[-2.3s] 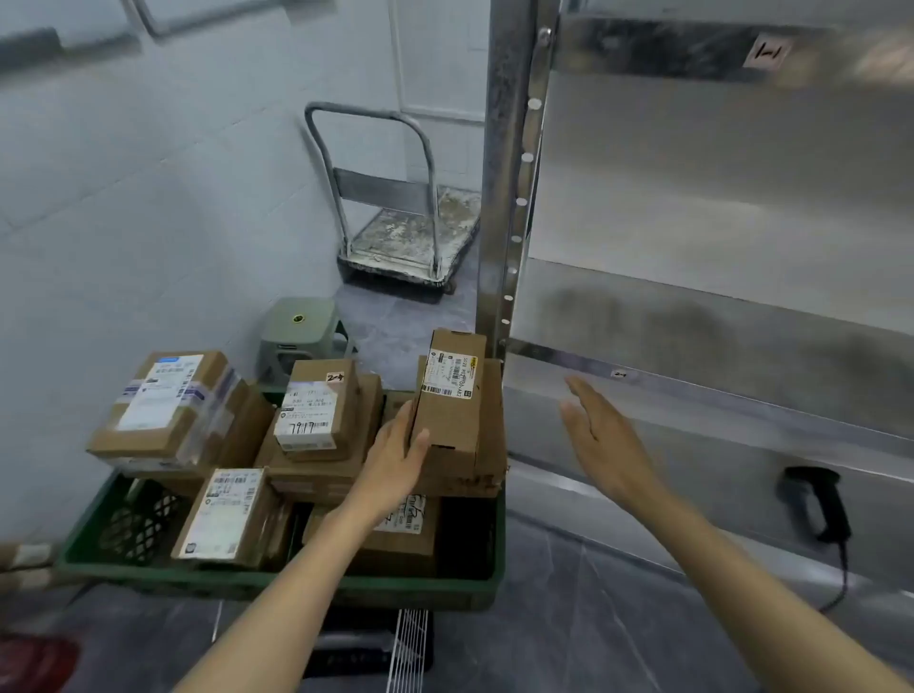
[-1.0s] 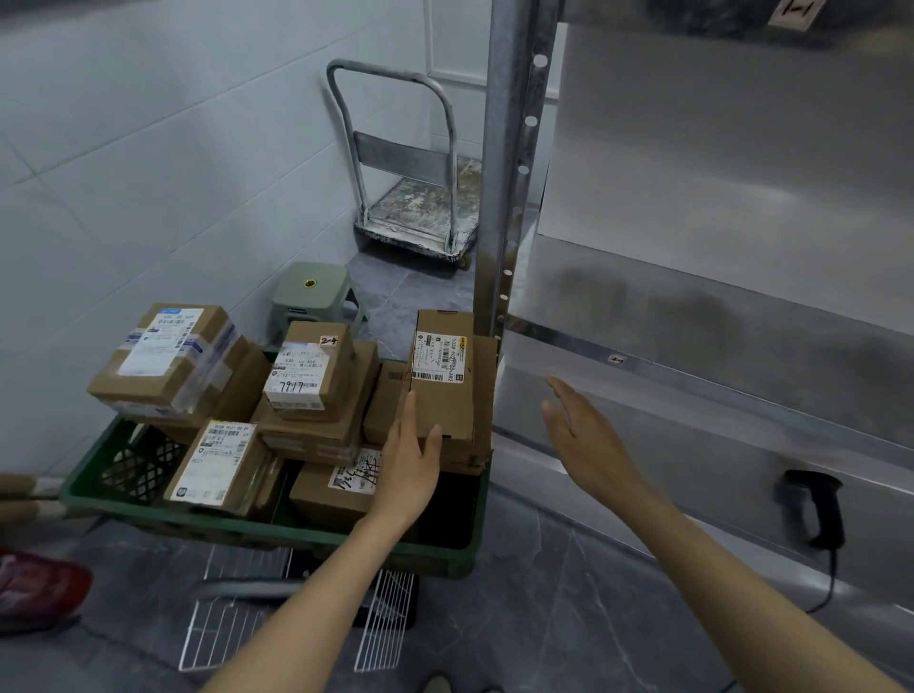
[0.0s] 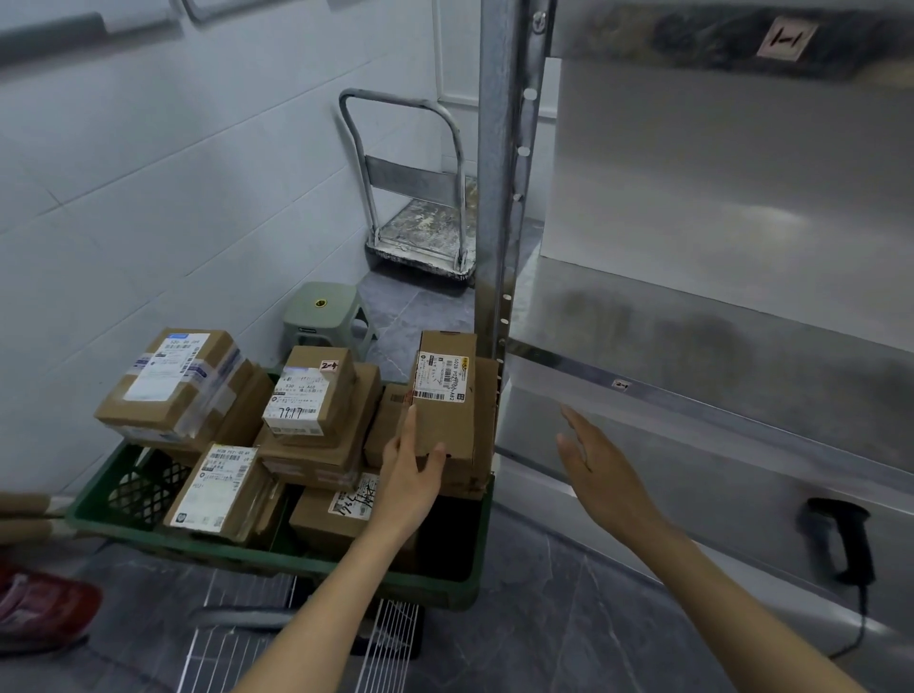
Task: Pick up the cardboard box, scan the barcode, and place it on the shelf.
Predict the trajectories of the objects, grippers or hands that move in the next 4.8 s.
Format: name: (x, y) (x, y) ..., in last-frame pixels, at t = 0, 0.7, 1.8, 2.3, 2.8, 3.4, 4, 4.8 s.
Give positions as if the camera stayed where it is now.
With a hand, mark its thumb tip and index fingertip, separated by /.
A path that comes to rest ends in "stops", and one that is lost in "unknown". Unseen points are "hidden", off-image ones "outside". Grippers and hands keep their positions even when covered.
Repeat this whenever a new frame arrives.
long narrow cardboard box: (444, 393) (448, 392) (793, 583) (813, 558) (791, 528) (800, 520) (778, 521) (850, 596)
black corded barcode scanner: (848, 533) (848, 533) (848, 533) (848, 533) (848, 533) (847, 537) (860, 533) outside
left hand: (440, 441)/(408, 400) (439, 446)/(415, 398) (790, 662)/(748, 581) (819, 607)/(770, 547) (784, 566)/(768, 527) (816, 559)/(757, 516) (763, 557)/(756, 520) (852, 645)/(835, 588)
right hand: (560, 436)/(564, 409) (574, 437)/(583, 408) outside outside (892, 541)/(898, 528) (831, 516)/(857, 500) (843, 518)/(859, 498) outside

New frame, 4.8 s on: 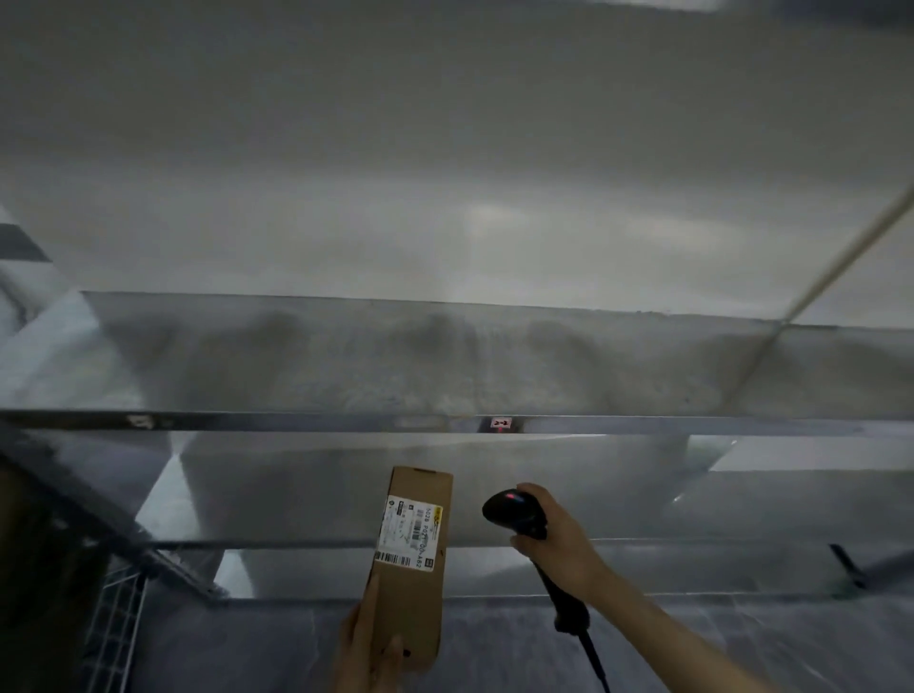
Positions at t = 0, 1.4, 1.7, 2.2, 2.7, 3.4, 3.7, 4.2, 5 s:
long narrow cardboard box: (411, 562) outside outside outside outside outside outside (40, 555) (31, 343)
black corded barcode scanner: (534, 543) hidden hidden hidden hidden hidden hidden hidden outside
left hand: (410, 619)/(396, 560) outside unknown

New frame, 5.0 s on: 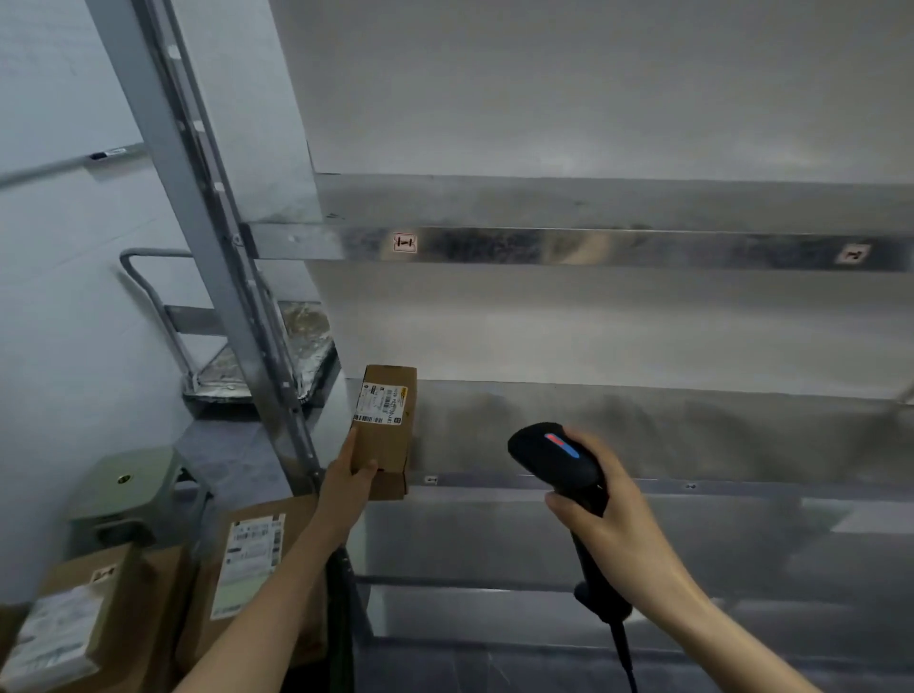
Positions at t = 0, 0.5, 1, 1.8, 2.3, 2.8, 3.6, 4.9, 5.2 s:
long narrow cardboard box: (384, 426) (381, 424) (381, 416) stops
wide cardboard box with white and green label: (260, 583) (260, 583) (260, 583) (260, 583) (260, 583) (260, 583) (260, 583) (289, 564) (288, 566)
black corded barcode scanner: (577, 496) (546, 474) (536, 472) (533, 478) (539, 547) (490, 627) (357, 588) (381, 574) (380, 576)
left hand: (369, 460)/(351, 423) (367, 449)/(348, 421) (365, 435)/(350, 414) (386, 440)/(351, 416) (327, 578)/(293, 542) outside/(168, 672) (230, 613)/(219, 574) (258, 588)/(234, 550) (257, 594)/(230, 555)
right hand: (551, 499)/(556, 437) (527, 482)/(529, 426) (515, 481)/(520, 426) (516, 488)/(517, 434) (511, 554)/(509, 485) (464, 634)/(454, 567) (341, 595)/(341, 529) (366, 584)/(364, 519) (363, 588)/(364, 522)

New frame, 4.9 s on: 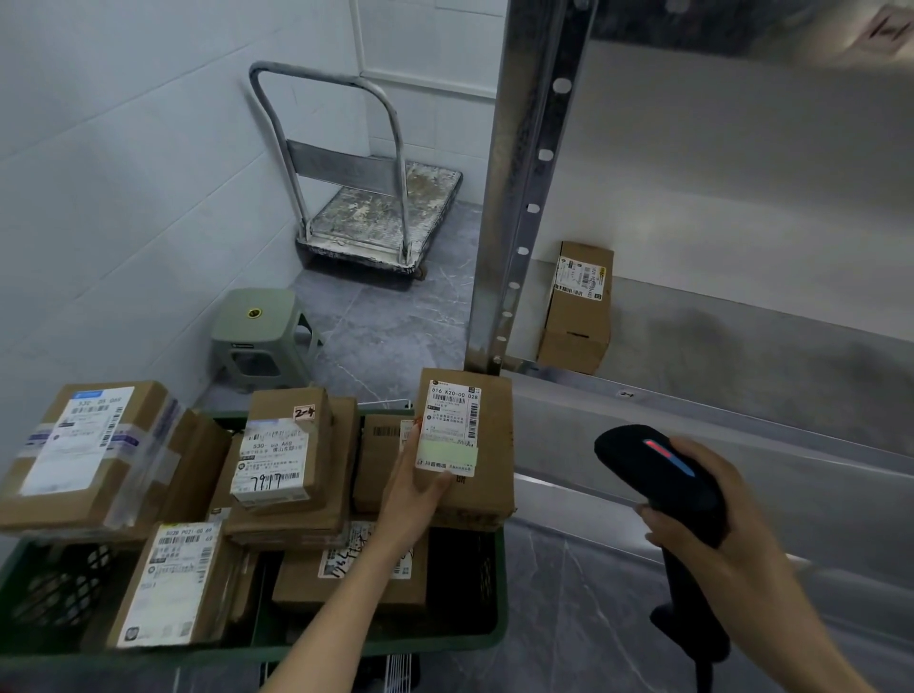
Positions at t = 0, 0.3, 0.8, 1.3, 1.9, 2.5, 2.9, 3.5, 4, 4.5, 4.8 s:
wide cardboard box with white and green label: (464, 444) (464, 446) (464, 461) (547, 499) outside outside outside outside outside (718, 339) (686, 340)
black corded barcode scanner: (680, 517) (672, 518) (678, 537) (842, 635) outside outside outside outside outside outside outside
left hand: (456, 468)/(422, 421) (454, 472)/(420, 425) (457, 500)/(416, 444) (544, 573)/(486, 471) outside outside outside outside outside (726, 355)/(689, 299) (689, 348)/(653, 299)
right hand: (639, 517)/(666, 449) (631, 519)/(656, 450) (637, 538)/(660, 464) (770, 620)/(832, 543) outside outside outside outside outside outside outside

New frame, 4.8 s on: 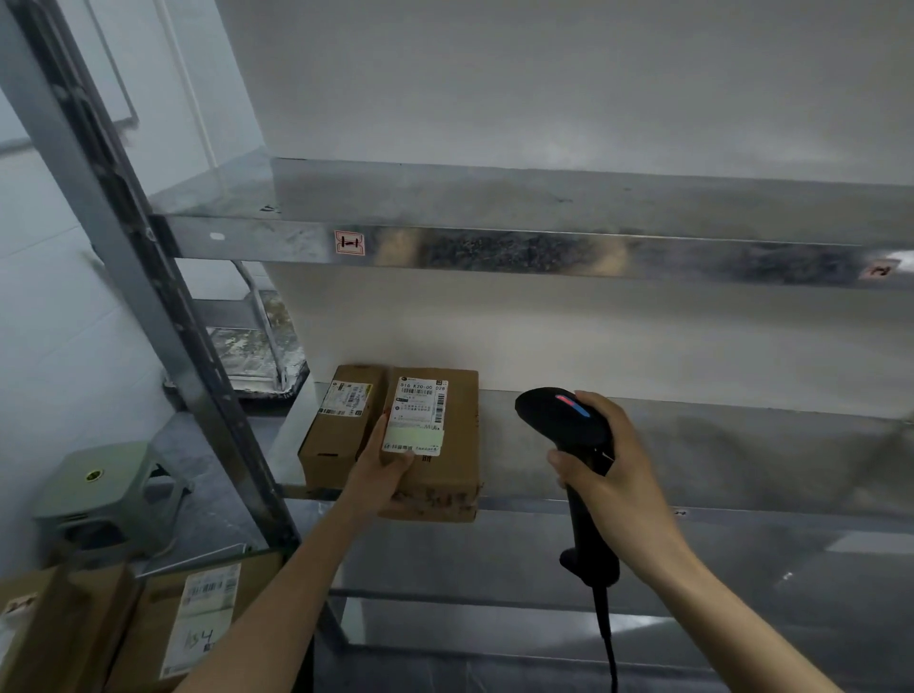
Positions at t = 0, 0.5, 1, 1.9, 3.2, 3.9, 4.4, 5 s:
wide cardboard box with white and green label: (431, 439) (425, 429) (425, 430) (422, 418) stops
small cardboard box with 2-4 sticker: (26, 629) (26, 629) (26, 629) (26, 629) (26, 629) (28, 643) (46, 635) (46, 636)
black corded barcode scanner: (580, 457) (587, 471) (594, 490) (601, 533) outside outside (8, 635) (17, 631)
left hand: (411, 450)/(385, 410) (406, 427)/(386, 396) (431, 456)/(398, 418) (409, 476)/(372, 434) outside outside outside outside
right hand: (551, 454)/(566, 397) (558, 467)/(571, 406) (566, 488)/(580, 423) (568, 528)/(577, 451) outside outside outside outside/(1, 562)

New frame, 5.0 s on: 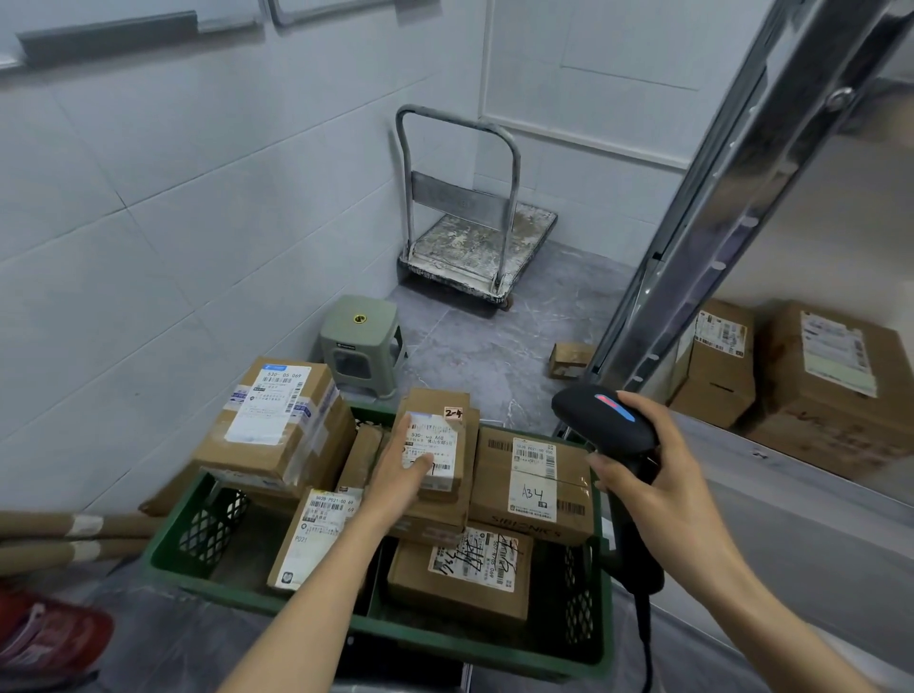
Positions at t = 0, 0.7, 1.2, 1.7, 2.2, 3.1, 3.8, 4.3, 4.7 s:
small cardboard box with 2-4 sticker: (434, 442) (434, 441) (517, 442) (829, 507) outside outside outside outside outside
black corded barcode scanner: (621, 459) (632, 470) (758, 550) outside hidden hidden outside outside outside
left hand: (430, 455)/(407, 410) (442, 453)/(409, 412) (522, 470)/(493, 407) (878, 572)/(840, 472) outside outside outside outside outside
right hand: (587, 459)/(608, 396) (597, 470)/(618, 410) (706, 537)/(748, 460) outside unknown

